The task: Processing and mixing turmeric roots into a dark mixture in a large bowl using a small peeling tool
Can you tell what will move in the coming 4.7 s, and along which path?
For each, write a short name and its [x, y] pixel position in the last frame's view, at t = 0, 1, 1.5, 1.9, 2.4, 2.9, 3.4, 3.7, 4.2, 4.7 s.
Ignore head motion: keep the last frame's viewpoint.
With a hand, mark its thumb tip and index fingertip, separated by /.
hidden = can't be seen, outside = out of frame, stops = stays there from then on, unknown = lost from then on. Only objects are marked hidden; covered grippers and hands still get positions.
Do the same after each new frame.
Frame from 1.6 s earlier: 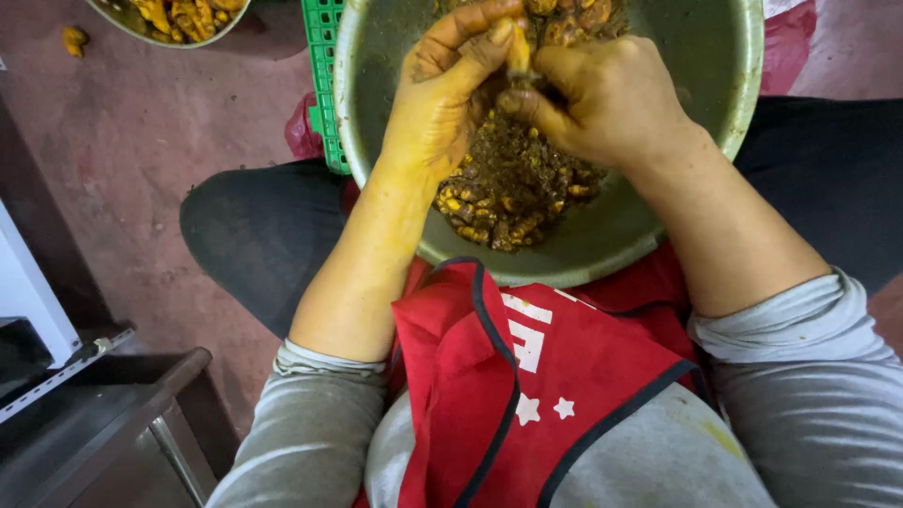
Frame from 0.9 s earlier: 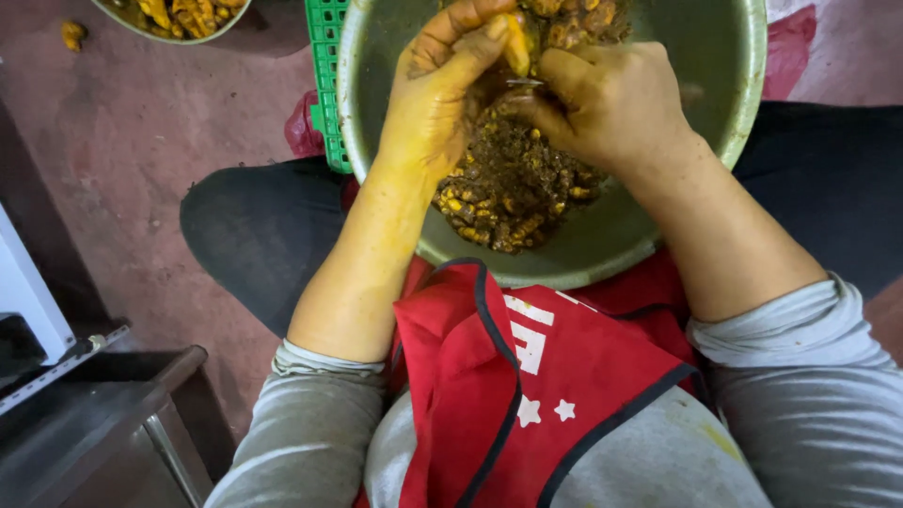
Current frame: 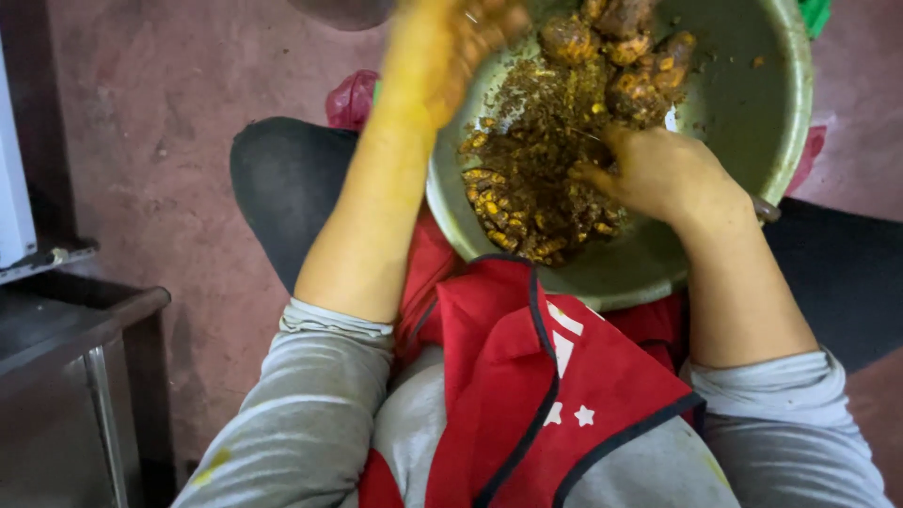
small metal peeling knife: [598, 138] [617, 114] [636, 76] [620, 91] [628, 76] [628, 75] [630, 75] [608, 90] [617, 88] [618, 82]
left hand: outside [492, 136]/[509, 125] [606, 86]/[615, 67] [615, 78]/[629, 60] stops
right hand: [580, 173]/[620, 152] [598, 154]/[647, 134] [593, 127]/[654, 92] [600, 113]/[643, 98] [594, 112]/[648, 97] [602, 108]/[648, 87] [592, 107]/[649, 91] [606, 105]/[637, 105] [608, 105]/[644, 98] [613, 98]/[645, 101]

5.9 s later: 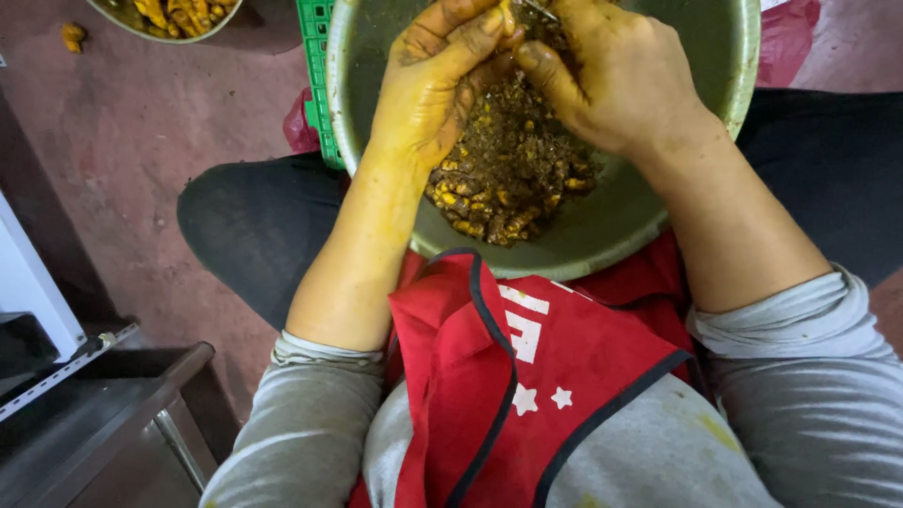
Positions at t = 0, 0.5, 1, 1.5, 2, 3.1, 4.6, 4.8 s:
small metal peeling knife: [542, 11] [527, 49] [524, 47] [543, 14] [535, 24] [520, 56] [505, 32] [506, 37]
small knobby turmeric root: [508, 23] [519, 36] [516, 31] [519, 30] [521, 38] [507, 31] [500, 23] [500, 24]
left hand: [496, 22]/[498, 5] [514, 47]/[519, 13] [508, 38]/[514, 8] [511, 39]/[513, 7] [514, 43]/[519, 10] [504, 33]/[513, 6] [489, 31]/[488, 4] [492, 38]/[501, 3]
right hand: [529, 51]/[556, 29] [525, 62]/[562, 49] [523, 62]/[552, 49] [524, 59]/[553, 14] [519, 59]/[556, 20] [516, 77]/[542, 50] [526, 53]/[516, 6] [521, 59]/[519, 20]

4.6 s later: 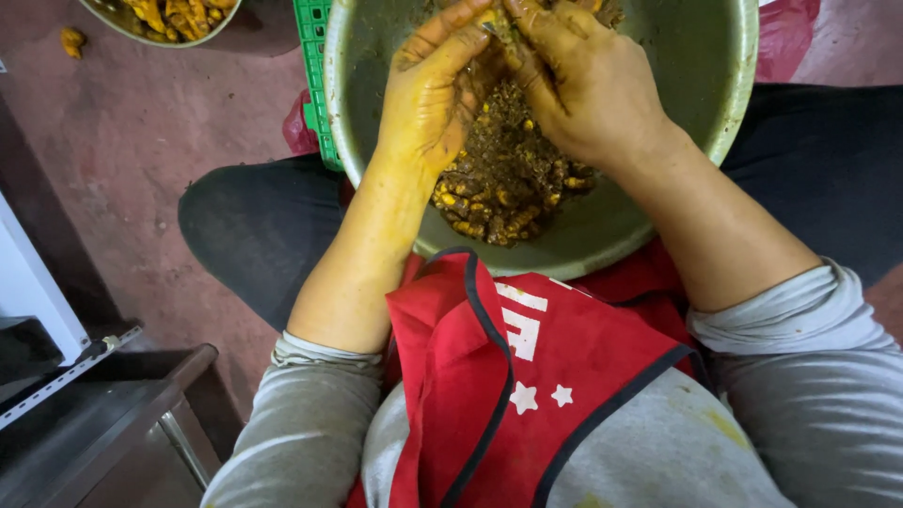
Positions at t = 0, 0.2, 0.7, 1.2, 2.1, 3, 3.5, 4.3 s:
small knobby turmeric root: [495, 24] [495, 26] [515, 28] [504, 17] [497, 21] [506, 20] stops
left hand: [485, 33]/[483, 6] [487, 39]/[496, 4] [504, 40]/[501, 5] [501, 40]/outside [491, 37]/[486, 3] [498, 36]/[503, 13] [499, 36]/[511, 18] [502, 44]/[497, 1]
right hand: [521, 54]/[510, 8] [516, 61]/[513, 22] [527, 24]/[523, 22] [526, 51]/outside [522, 63]/outside [526, 52]/[517, 19] [525, 61]/[514, 4] [530, 62]/[524, 4]

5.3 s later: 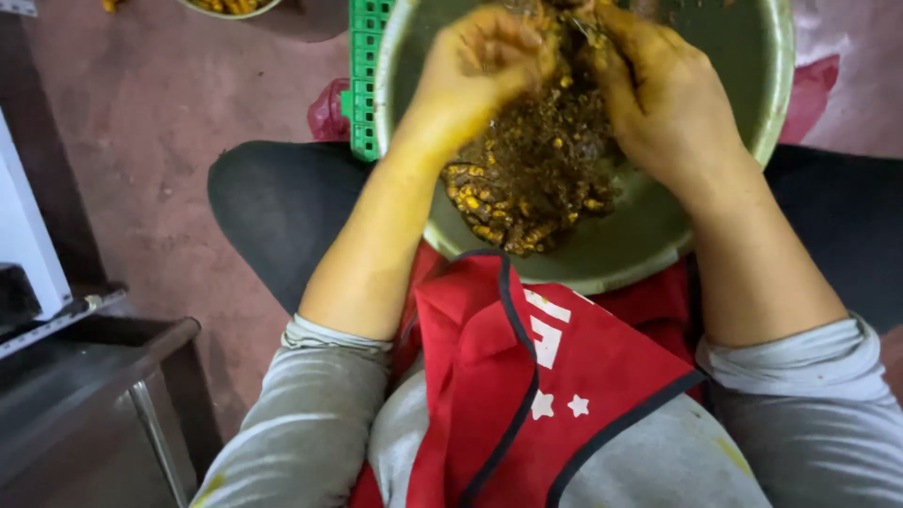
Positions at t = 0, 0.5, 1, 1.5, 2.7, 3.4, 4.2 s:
small metal peeling knife: [583, 31] [593, 52] [590, 92] hidden [629, 48] [583, 38] [576, 63]
left hand: [542, 74]/[538, 49] [567, 76]/[565, 47] [484, 115]/[528, 43] [500, 138]/[528, 38] [559, 76]/[565, 59] [586, 75]/[589, 56] [580, 79]/[587, 46]
right hand: [602, 57]/[600, 4] [605, 73]/[598, 32] [603, 126]/[606, 64] [600, 161]/[552, 69] [636, 79]/[638, 41] [578, 88]/[624, 53] [582, 85]/[614, 59]

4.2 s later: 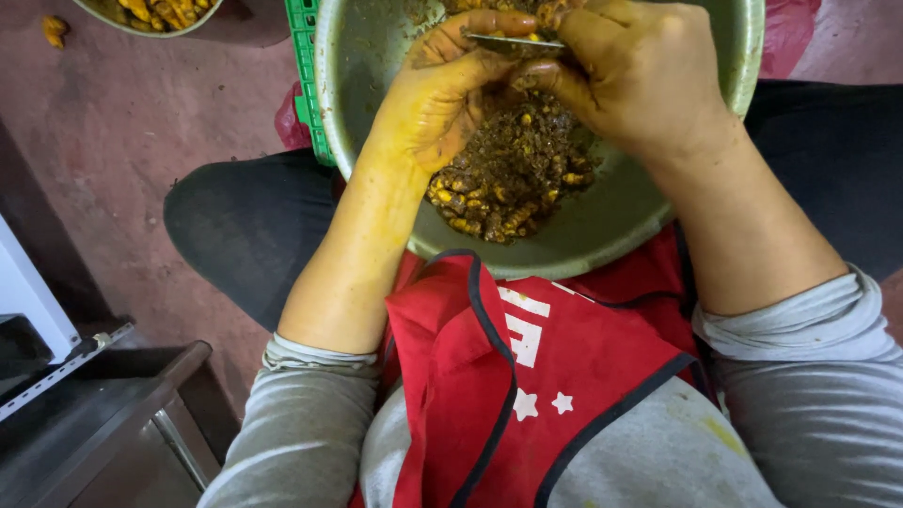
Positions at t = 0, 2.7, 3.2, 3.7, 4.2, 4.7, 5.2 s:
small metal peeling knife: [519, 42] hidden hidden [553, 33] [521, 44] [533, 42] [533, 58]
left hand: [521, 61]/[523, 25] [512, 46]/[528, 27] [513, 57]/[514, 42] [512, 61]/[515, 47] [509, 63]/[522, 43] [510, 67]/[529, 41] [511, 68]/[534, 41]

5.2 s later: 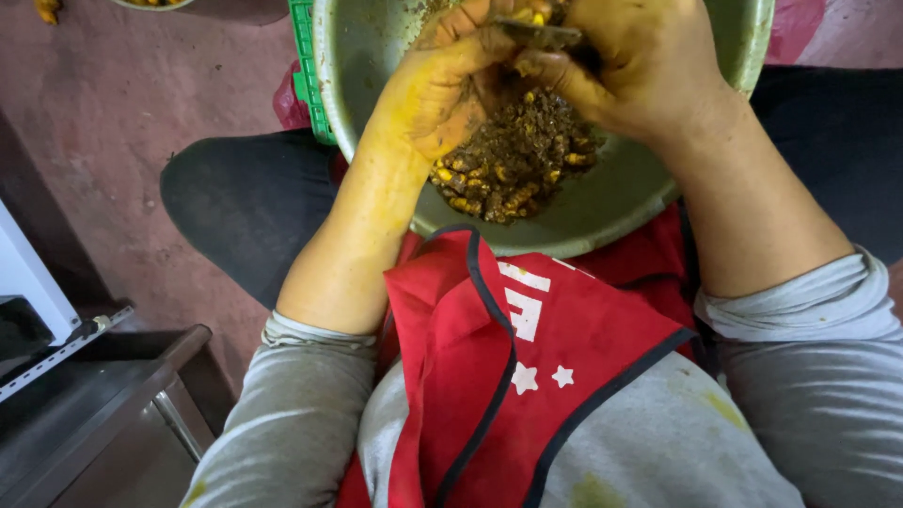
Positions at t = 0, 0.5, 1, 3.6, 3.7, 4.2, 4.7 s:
small metal peeling knife: [539, 32] [562, 9] [530, 29] hidden hidden [586, 1] outside
left hand: [517, 40]/[541, 12] [521, 32]/[527, 4] [522, 37]/[525, 8] [505, 10]/outside [519, 38]/outside [516, 3]/[523, 8] [496, 4]/outside
right hand: [534, 53]/[574, 55] [544, 39]/[568, 7] [535, 47]/[577, 38] outside [594, 8]/outside [574, 50]/[607, 6] [527, 39]/[571, 3]

